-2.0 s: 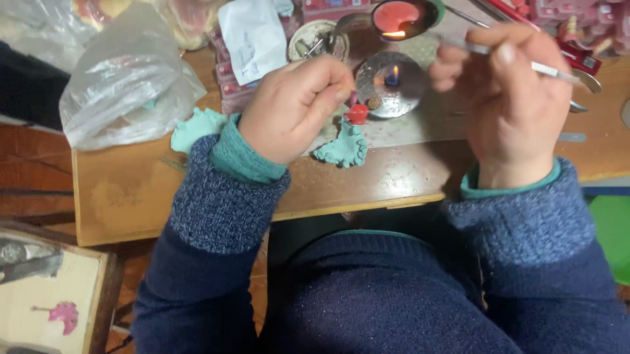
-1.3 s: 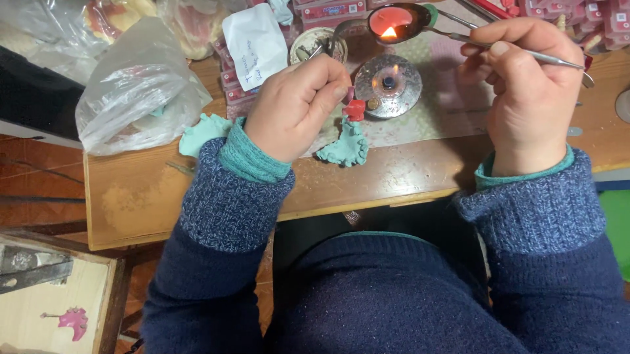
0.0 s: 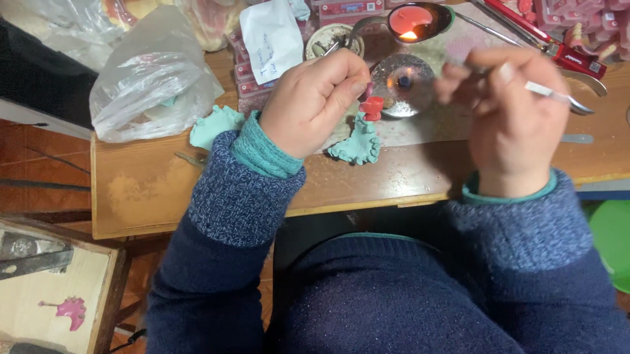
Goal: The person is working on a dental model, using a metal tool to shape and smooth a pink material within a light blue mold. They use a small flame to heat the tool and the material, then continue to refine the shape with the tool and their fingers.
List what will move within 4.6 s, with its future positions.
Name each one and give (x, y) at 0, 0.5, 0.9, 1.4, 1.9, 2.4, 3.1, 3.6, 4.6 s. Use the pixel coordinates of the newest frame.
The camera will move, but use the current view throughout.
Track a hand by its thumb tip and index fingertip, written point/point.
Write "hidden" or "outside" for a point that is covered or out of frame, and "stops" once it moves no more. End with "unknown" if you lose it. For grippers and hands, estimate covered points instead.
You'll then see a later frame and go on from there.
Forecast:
metal wax carving tool: (504, 79) (512, 55) (539, 59) (417, 111) (410, 128) (437, 105) (467, 107) stops
pink denture plate with red wax blocks: (370, 102) (369, 100) (369, 101) (370, 146) (369, 147) (391, 112) (365, 85) stops
left hand: (362, 82)/(359, 80) (358, 81)/(358, 77) (362, 81)/(361, 81) (373, 122)/(385, 128) (369, 130)/(377, 139) (370, 120)/(359, 113) (356, 87)/(353, 80) (353, 83)/(352, 75) (352, 86)/(351, 80)
right hand: (502, 73)/(479, 71) (509, 55)/(491, 45) (538, 70)/(515, 51) (387, 131)/(406, 126) (379, 140)/(397, 141) (395, 117)/(424, 108) (451, 101)/(447, 82) (468, 93)/(448, 88) (475, 95)/(452, 97)

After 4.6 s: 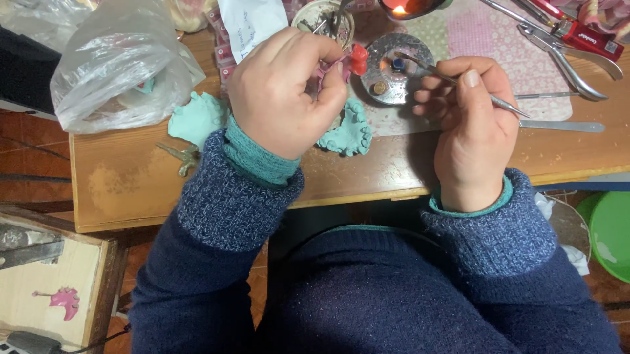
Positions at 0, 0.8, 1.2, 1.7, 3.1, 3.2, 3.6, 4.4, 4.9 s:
metal wax carving tool: (461, 84) (464, 86) (465, 86) (467, 92) (448, 118) (448, 117) (446, 116) (456, 115) (448, 120)
pink denture plate with red wax blocks: (348, 63) (349, 64) (349, 64) (354, 68) (367, 72) stops
left hand: (334, 65)/(333, 57) (333, 67)/(329, 64) (330, 70)/(329, 61) (333, 76)/(335, 65) (342, 75)/(349, 65) (342, 74)/(350, 66) (343, 73)/(351, 62) stops
right hand: (473, 72)/(448, 75) (477, 71)/(449, 76) (476, 72)/(450, 75) (476, 81)/(450, 81) (446, 111)/(424, 97) (448, 111)/(424, 98) (446, 113)/(424, 100) (461, 119)/(438, 101) (462, 125)/(438, 111)

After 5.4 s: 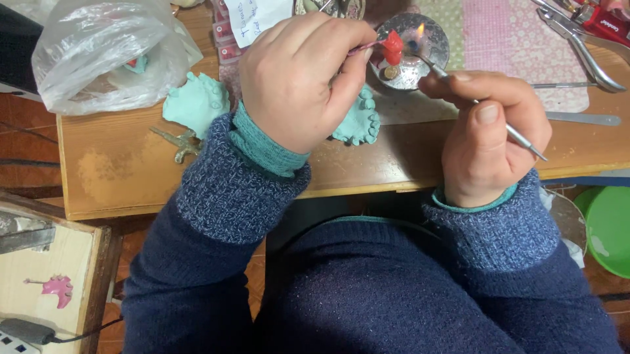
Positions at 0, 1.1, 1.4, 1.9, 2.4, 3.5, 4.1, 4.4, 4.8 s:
metal wax carving tool: (480, 106) (474, 90) (547, 11) (536, 20) (516, 83) (488, 98) (492, 85) (549, 12) (533, 17)
pink denture plate with red wax blocks: (385, 47) (390, 51) (388, 44) (384, 39) (383, 52) (390, 68) (389, 66) (385, 52) (383, 37)
left hand: (354, 50)/(365, 34) (361, 50)/(370, 38) (360, 46)/(366, 35) (357, 40)/(361, 30) (360, 39)/(365, 30) (368, 51)/(376, 36) (366, 53)/(377, 35) (370, 47)/(372, 21) (367, 37)/(364, 13)
right hand: (487, 110)/(460, 95) (479, 86)/(455, 71) (558, 6)/outside (530, 12)/(517, 12) (537, 73)/(499, 78) (504, 92)/(476, 91) (507, 78)/(481, 78) (550, 23)/(534, 13) (527, 18)/(513, 14)

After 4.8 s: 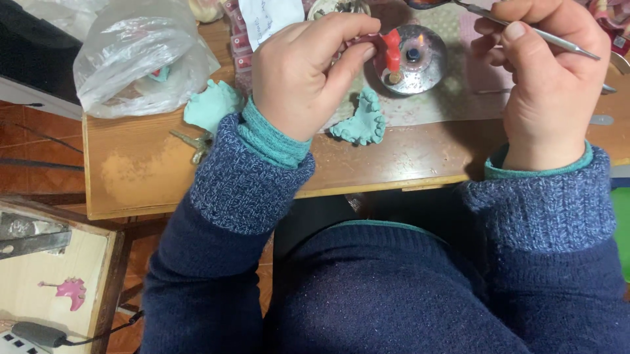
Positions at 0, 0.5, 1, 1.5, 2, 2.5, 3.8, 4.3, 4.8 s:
metal wax carving tool: (522, 28) (502, 70) (476, 75) (474, 79) (479, 78) (478, 79) (476, 81) (479, 92) (462, 107)
pink denture plate with red wax blocks: (385, 45) (371, 42) (359, 42) (366, 59) (367, 47) (365, 51) (378, 57) (383, 62) (385, 71)
left hand: (371, 46)/(367, 24) (359, 44)/(359, 16) (348, 47)/(356, 36) (358, 59)/(365, 47) (351, 50)/(355, 38) (354, 46)/(351, 35) (367, 60)/(360, 43) (366, 64)/(363, 56) (366, 72)/(366, 64)
right hand: (516, 28)/(503, 26) (499, 65)/(494, 62) (479, 71)/(464, 63) (475, 71)/(460, 68) (480, 69)/(461, 68) (479, 69)/(461, 68) (479, 70)/(461, 68) (490, 93)/(467, 71) (465, 114)/(445, 90)

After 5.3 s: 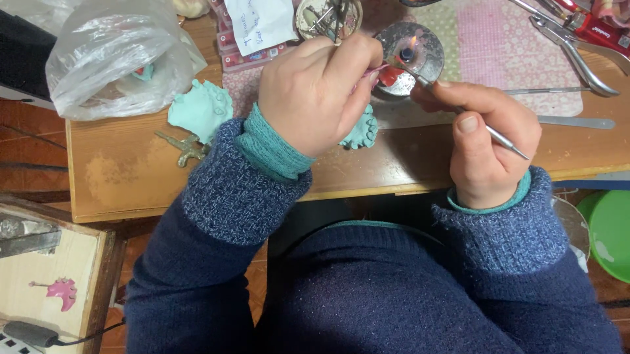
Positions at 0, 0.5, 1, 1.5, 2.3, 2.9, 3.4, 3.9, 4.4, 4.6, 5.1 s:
metal wax carving tool: (461, 111) (465, 108) (463, 114) (471, 118) (478, 119) (457, 116) (464, 116) (485, 93) (524, 32) (530, 38) (516, 77)
pink denture plate with red wax blocks: (384, 74) (388, 74) (385, 74) (385, 73) (386, 72) (386, 73) (386, 75) (391, 73) (388, 69) (384, 64) (371, 70)
left hand: (368, 73)/(366, 66) (369, 73)/(367, 69) (369, 71)/(368, 65) (368, 72)/(367, 65) (368, 71)/(365, 65) (369, 70)/(366, 64) (370, 72)/(365, 66) (375, 71)/(369, 62) (377, 65)/(370, 50) (374, 57)/(369, 43) (364, 58)/(372, 46)
right hand: (466, 115)/(446, 87) (465, 112)/(447, 85) (469, 119)/(448, 93) (473, 121)/(452, 96) (478, 126)/(455, 105) (463, 124)/(446, 96) (463, 120)/(446, 96) (485, 89)/(466, 67) (520, 24)/(508, 15) (523, 32)/(514, 27) (515, 79)/(510, 58)

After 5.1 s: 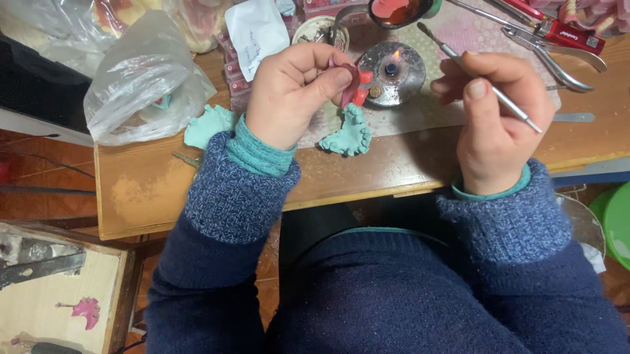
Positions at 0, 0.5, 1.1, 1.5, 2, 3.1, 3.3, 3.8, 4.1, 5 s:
metal wax carving tool: (479, 79) (425, 97) (412, 101) (434, 95) (452, 79) (453, 79) (454, 79) (455, 79) (456, 79) (439, 115)
pink denture plate with red wax blocks: (352, 83) (353, 110) (361, 109) (366, 92) (353, 84) (355, 88) (354, 89) (356, 89) (355, 90) (359, 98)
left hand: (344, 73)/(351, 62) (355, 88)/(360, 104) (343, 77)/(347, 97) (347, 89)/(346, 87) (340, 74)/(333, 78) (340, 77)/(334, 80) (340, 77)/(334, 81) (342, 78)/(336, 81) (342, 78)/(335, 80) (341, 87)/(341, 84)
right hand: (477, 80)/(473, 63) (393, 121)/(420, 95) (380, 134)/(405, 110) (404, 111)/(428, 87) (449, 71)/(433, 69) (463, 71)/(442, 68) (464, 71)/(442, 69) (466, 71)/(443, 68) (466, 73)/(443, 68) (452, 111)/(425, 112)

